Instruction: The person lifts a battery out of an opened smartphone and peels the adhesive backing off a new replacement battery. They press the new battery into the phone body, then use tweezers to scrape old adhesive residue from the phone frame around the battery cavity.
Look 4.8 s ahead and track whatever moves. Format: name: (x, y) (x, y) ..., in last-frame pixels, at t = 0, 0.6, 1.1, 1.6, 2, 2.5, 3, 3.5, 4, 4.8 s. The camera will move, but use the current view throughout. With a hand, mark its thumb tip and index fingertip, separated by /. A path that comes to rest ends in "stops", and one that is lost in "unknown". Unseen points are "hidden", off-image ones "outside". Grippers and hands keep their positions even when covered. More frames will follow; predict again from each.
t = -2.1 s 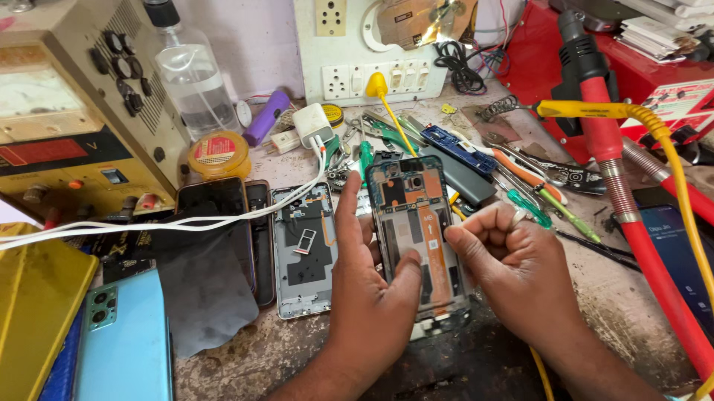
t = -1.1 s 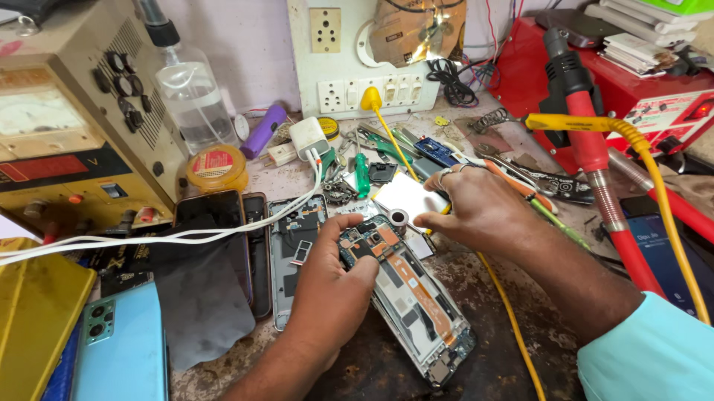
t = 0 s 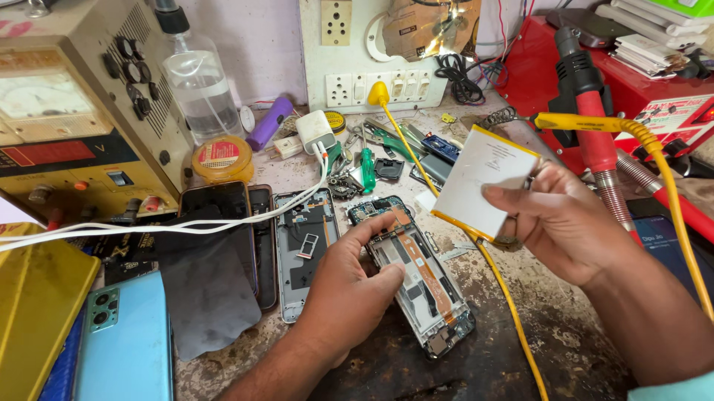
opened smartphone body: (415, 278) (422, 293) (436, 319) stops
white battery with yellow edges: (486, 184) (476, 224) (466, 246) (440, 246) (445, 254) (435, 261) (442, 241) (449, 244) (458, 225) (446, 242)
left hand: (396, 272)/(395, 221) (423, 280)/(409, 252) (413, 231)/(422, 226) (428, 256)/(433, 238) (427, 261)/(434, 245) (407, 225)/(419, 236) (413, 237)/(422, 230) (430, 253)/(438, 252) (421, 255)/(428, 265) (429, 279)/(439, 298)
right hand: (492, 187)/(484, 165) (482, 233)/(499, 221) (475, 256)/(480, 260) (460, 249)/(443, 239) (466, 256)/(447, 245) (451, 263)/(431, 248) (459, 244)/(440, 230) (466, 244)/(442, 237) (465, 248)/(449, 229) (463, 258)/(444, 228)

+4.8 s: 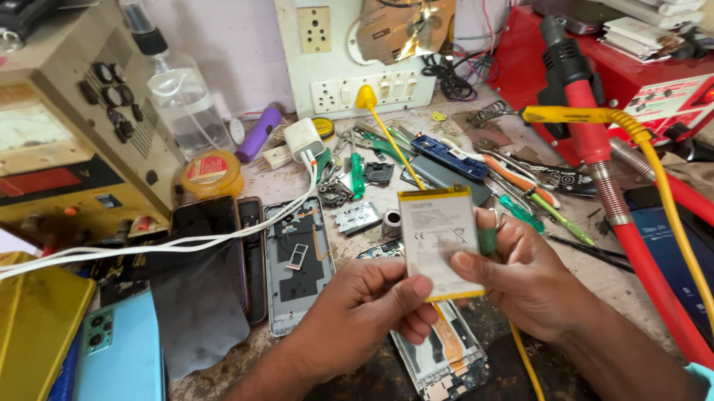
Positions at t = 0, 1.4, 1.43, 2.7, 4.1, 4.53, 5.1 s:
white battery with yellow edges: (441, 244) (447, 255) (451, 256) (410, 241) (430, 259) (420, 259) (409, 241)
left hand: (425, 283)/(437, 301) (426, 268)/(427, 248) (428, 272)/(431, 251) (364, 230)/(360, 203) (414, 264)/(418, 238) (408, 263)/(413, 237) (407, 258)/(387, 226)
right hand: (459, 258)/(440, 229) (472, 268)/(464, 249) (475, 268)/(466, 249) (455, 276)/(474, 188) (481, 224)/(466, 221) (452, 263)/(438, 238) (469, 225)/(475, 223)

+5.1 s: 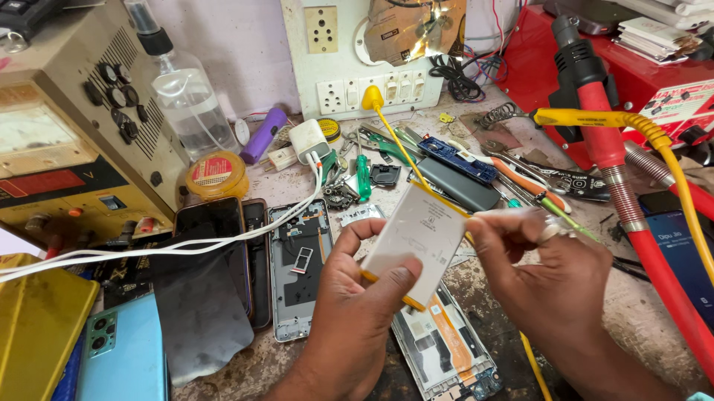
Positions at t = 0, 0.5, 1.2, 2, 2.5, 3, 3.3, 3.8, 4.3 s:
white battery with yellow edges: (415, 245) (423, 250) (435, 254) (445, 264) (444, 271) (440, 262) (438, 272) (415, 257) (414, 259)
left hand: (413, 262)/(393, 229) (429, 274)/(416, 218) (440, 287)/(438, 227) (450, 295)/(451, 234) (450, 305)/(454, 233) (431, 303)/(451, 234) (434, 312)/(456, 235) (401, 250)/(411, 224) (400, 254)/(411, 226)
right hand: (477, 229)/(483, 227) (455, 227)/(459, 221) (462, 230)/(463, 223) (463, 226)/(466, 220) (459, 231)/(466, 227) (418, 291)/(425, 277) (439, 249)/(451, 245) (476, 229)/(484, 219) (472, 230)/(483, 218)

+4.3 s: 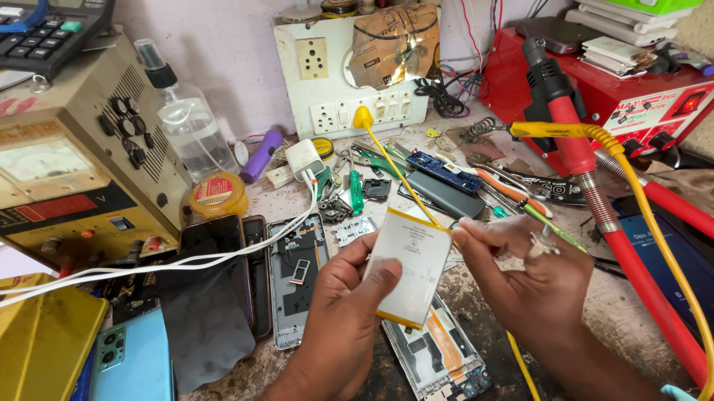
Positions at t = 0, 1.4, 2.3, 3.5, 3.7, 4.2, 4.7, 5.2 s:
white battery with yellow edges: (407, 267) (433, 286) (399, 258) (396, 238) (463, 281) (455, 316) (440, 326) (438, 331)
left hand: (394, 264)/(404, 236) (430, 301)/(448, 249) (374, 232)/(398, 228) (387, 243)/(389, 202) (427, 301)/(468, 290) (385, 337)/(412, 323) (382, 364)/(404, 333) (398, 366)/(397, 341)
right hand: (461, 237)/(471, 225) (425, 268)/(432, 269) (469, 229)/(432, 218) (467, 243)/(489, 175) (503, 233)/(440, 233) (473, 319)/(466, 258) (456, 319)/(446, 269) (475, 329)/(446, 260)

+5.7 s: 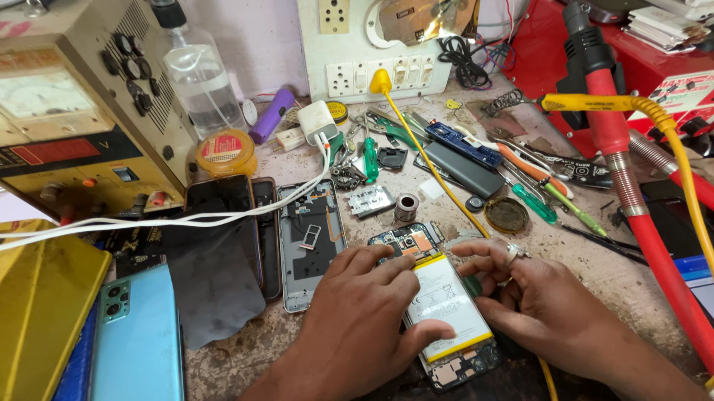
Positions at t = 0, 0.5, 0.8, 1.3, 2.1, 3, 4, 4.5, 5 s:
opened smartphone body: (435, 303) (431, 305) (431, 304) (432, 304) (431, 305) (428, 308) (420, 306) (457, 285) (541, 218)
white battery with yellow edges: (444, 306) (441, 307) (437, 309) (441, 308) (435, 308) (431, 314) (425, 311) (463, 285) hidden
left hand: (449, 333)/(405, 294) (449, 353)/(428, 279) (448, 349)/(440, 284) (451, 362)/(428, 275) (431, 341)/(428, 282) (394, 316)/(402, 296) (379, 270)/(397, 228) (414, 259)/(393, 182) (485, 397)/(462, 277)
right hand: (474, 309)/(452, 250) (472, 309)/(454, 280) (462, 303)/(458, 292) (461, 304)/(461, 285) (465, 302)/(460, 286) (467, 341)/(463, 318) (425, 353)/(439, 307) (466, 333)/(467, 264) (591, 251)/(595, 208)

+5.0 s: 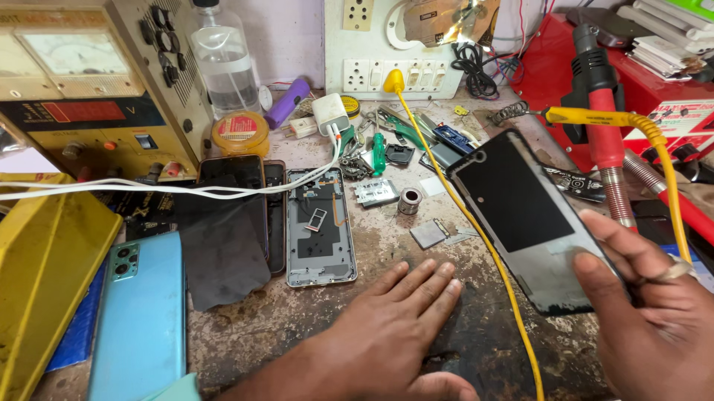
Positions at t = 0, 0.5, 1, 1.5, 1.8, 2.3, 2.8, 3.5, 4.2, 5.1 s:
opened smartphone body: (535, 223) (545, 262) (452, 315) (427, 307) (419, 305) (423, 330) (427, 300) (420, 302) (415, 307) (418, 312)
black tweezers: (589, 247) (589, 247) (589, 247) (589, 247) (589, 247) (589, 247) (589, 247) (555, 244) (598, 287) (610, 311)
left hand: (467, 390)/(454, 276) (410, 253)/(416, 217) (396, 314)/(399, 218) (400, 356)/(401, 261) (399, 356)/(397, 248) (363, 314)/(387, 257) (386, 349)/(378, 230) (446, 344)/(436, 289) (472, 353)/(472, 292) (480, 366)/(490, 313)
right hand: (579, 260)/(587, 220) (595, 275)/(581, 243) (479, 296)/(463, 280) (459, 286)/(446, 260) (505, 300)/(489, 258) (493, 331)/(467, 291) (603, 276)/(591, 249) (564, 263)/(551, 237) (587, 312)/(600, 295) (556, 350)/(557, 337)

